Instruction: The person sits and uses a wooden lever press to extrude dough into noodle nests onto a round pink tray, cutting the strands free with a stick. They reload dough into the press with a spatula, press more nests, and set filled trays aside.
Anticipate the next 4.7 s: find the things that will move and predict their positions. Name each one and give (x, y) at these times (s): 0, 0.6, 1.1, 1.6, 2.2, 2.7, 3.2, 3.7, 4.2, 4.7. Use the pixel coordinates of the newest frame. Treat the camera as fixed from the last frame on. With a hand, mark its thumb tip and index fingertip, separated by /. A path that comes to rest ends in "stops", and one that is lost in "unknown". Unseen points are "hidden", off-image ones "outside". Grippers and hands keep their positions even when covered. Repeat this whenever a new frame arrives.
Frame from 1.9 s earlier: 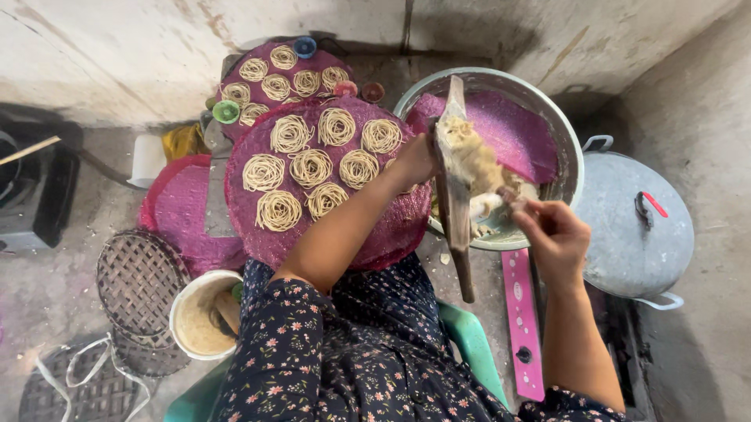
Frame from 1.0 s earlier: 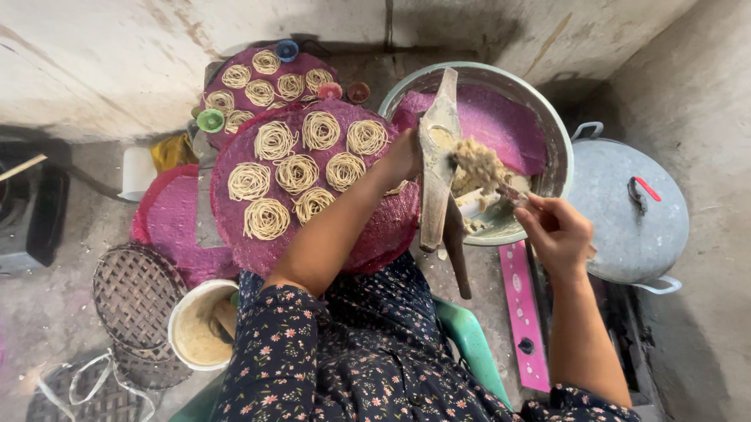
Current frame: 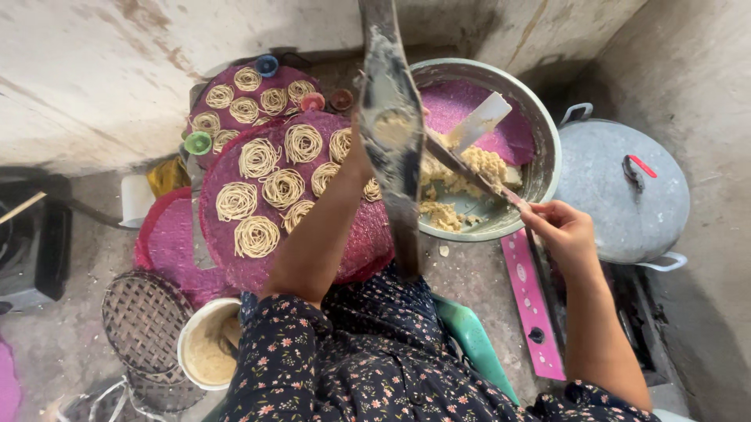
wooden press half with metal cylinder: (391, 127) (431, 140) (181, 211) (301, 243) (329, 213) (374, 261) (331, 217) (316, 215) (300, 219) (328, 245)
wooden press half with white plunger: (469, 173) (457, 181) (361, 225) (391, 198) (336, 182) (411, 189) (369, 195) (363, 201) (365, 214) (386, 243)
wooden dough spatula: (516, 202) (497, 183) hidden hidden (454, 236) stops
left hand: (398, 109)/(415, 103) (448, 173)/(442, 158) (261, 205)/(233, 170) (324, 252)/(311, 203) (346, 239)/(340, 195) (267, 250)/(235, 140) (206, 141)/(257, 128) (164, 167)/(229, 165) (161, 178)/(219, 173) (220, 182)/(267, 184)
right hand: (526, 216)/(526, 212) (504, 196)/(507, 191) (492, 184)/(429, 194) (405, 245)/(393, 167) (367, 262)/(355, 206) (484, 297)/(414, 279) (445, 237)/(409, 228) (460, 254)/(436, 230) (466, 269)/(447, 241) (473, 305)/(448, 264)

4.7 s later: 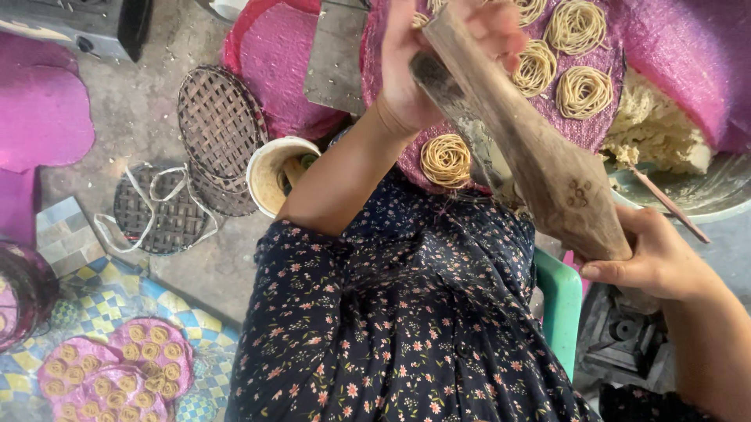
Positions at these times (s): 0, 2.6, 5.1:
wooden press half with metal cylinder: (479, 141) (505, 123) (732, 117)
wooden press half with white plunger: (552, 170) (572, 135) outside
right hand: (586, 272)/(573, 219) (611, 236)/(619, 191) outside/(725, 193)

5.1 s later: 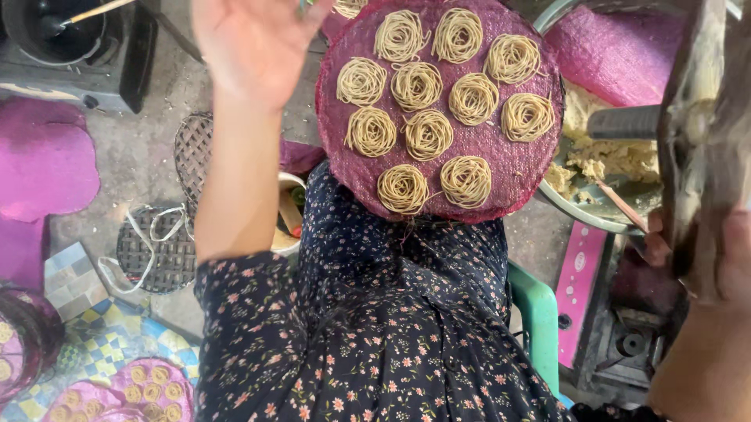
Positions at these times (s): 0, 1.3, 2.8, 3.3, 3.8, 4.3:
wooden press half with white plunger: (716, 135) (633, 140) (615, 155) stops
white plastic bucket: (287, 213) (287, 213) (284, 215) (286, 198) (182, 179) (222, 219)
left hand: outside (252, 144)/(271, 132) (255, 242)/(265, 250) (282, 215)/(255, 227) (171, 224)/(153, 205) (173, 259)/(113, 227)
right hand: (748, 223)/(681, 203) (605, 204)/(652, 180) unknown

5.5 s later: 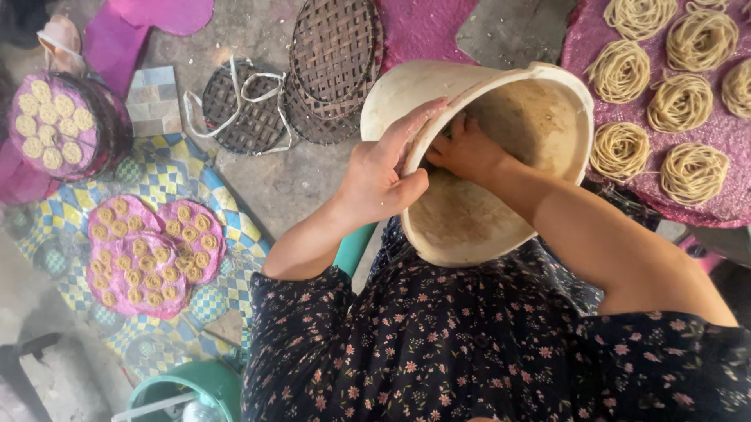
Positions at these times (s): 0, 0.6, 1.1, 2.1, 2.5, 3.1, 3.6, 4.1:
white plastic bucket: (487, 162) (443, 149) (439, 153) (425, 147) (421, 146) (411, 145) (398, 137) (393, 123)
lime green fluted cup mold: hidden (574, 110) (598, 113) (590, 116) (591, 116) (740, 100) outside outside
mint green fluted cup mold: hidden (603, 107) (651, 99) hidden hidden (745, 106) outside outside
left hand: (413, 171)/(430, 101) (358, 159)/(349, 90) (361, 154)/(347, 89) (342, 148)/(330, 79) (340, 148)/(328, 79) (332, 148)/(317, 78) (322, 138)/(303, 65) (317, 127)/(295, 58)
right hand: (442, 161)/(418, 146) (550, 151)/(569, 79) (590, 136)/(635, 75) (550, 148)/(574, 80) (535, 158)/(568, 84) (653, 139)/(717, 69) (725, 204)/outside outside

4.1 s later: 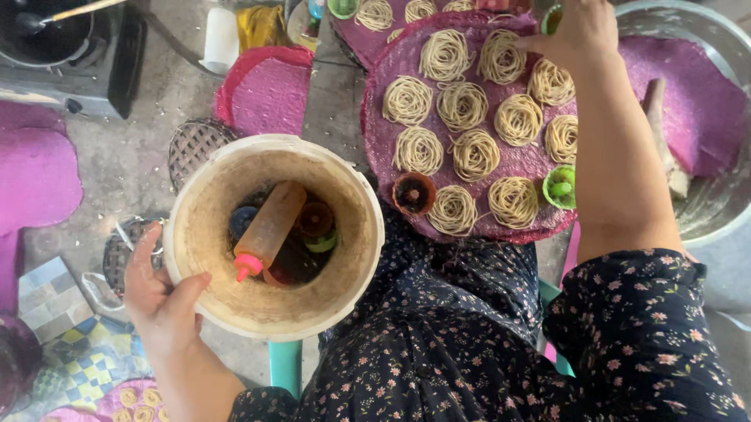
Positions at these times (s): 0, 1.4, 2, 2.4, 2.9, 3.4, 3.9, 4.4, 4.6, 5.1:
round pink tray of noodle nests: (483, 127) (483, 127) (483, 127) (477, 122) (465, 119) outside outside outside outside outside
white plastic bucket: (273, 237) (286, 206) (280, 222) stops
dark orange fluted cup mold: (413, 193) (413, 193) (413, 193) (412, 186) (412, 186) (385, 16) (393, 14) (403, 44) (403, 51) (393, 58)
lime green fluted cup mold: (563, 188) (563, 188) (563, 188) (559, 179) (557, 175) outside outside outside outside outside
mint green fluted cup mold: (553, 20) (419, 53) (419, 53) (406, 39) (398, 30) outside outside outside outside outside
pink fluted cup mold: hidden (557, 42) (557, 42) (544, 28) (534, 22) outside outside outside outside outside
left hand: (202, 276)/(155, 229) (281, 229)/(256, 224) (345, 154)/(360, 151) (379, 132)/(374, 127) (369, 123)/(370, 113) outside (356, 17)/(351, 14) (370, 35)/(361, 35) (367, 35)/(359, 35) (337, 53)/(333, 45)

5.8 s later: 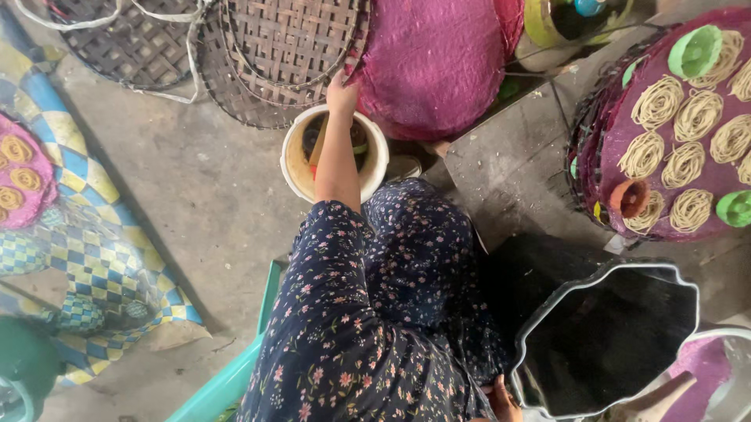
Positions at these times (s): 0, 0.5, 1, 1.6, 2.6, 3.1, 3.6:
round woven bamboo tray: (293, 26) (292, 20) (300, 18) (285, 28) outside (564, 268) (572, 280)
left hand: (362, 63)/(343, 38) (373, 78)/(348, 37) (348, 78)/(342, 66) (254, 42)/(251, 32) (318, 11)/outside (453, 309)/(439, 305) (435, 326)/(470, 328)
right hand: (499, 366)/(477, 380) (501, 384)/(479, 398) (492, 372)/(473, 385) (487, 347)/(467, 357) (448, 316)/(438, 308) (554, 368)/(543, 338) (547, 363)/(543, 357)

